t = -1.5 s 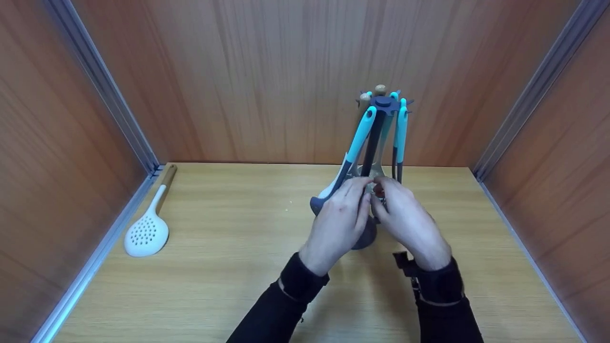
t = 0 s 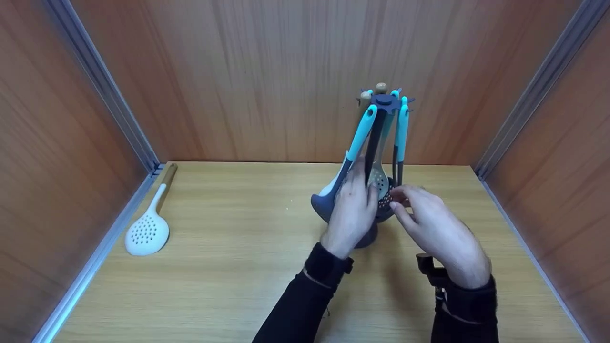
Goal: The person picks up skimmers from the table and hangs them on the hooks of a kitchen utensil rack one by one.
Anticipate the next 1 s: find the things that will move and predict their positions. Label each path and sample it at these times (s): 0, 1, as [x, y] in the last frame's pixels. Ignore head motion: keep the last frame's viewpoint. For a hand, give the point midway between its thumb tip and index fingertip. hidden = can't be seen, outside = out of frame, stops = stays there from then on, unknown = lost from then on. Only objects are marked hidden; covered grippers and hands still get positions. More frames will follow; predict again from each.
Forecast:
left hand: [364, 167] [328, 183]
right hand: [386, 200] [365, 181]

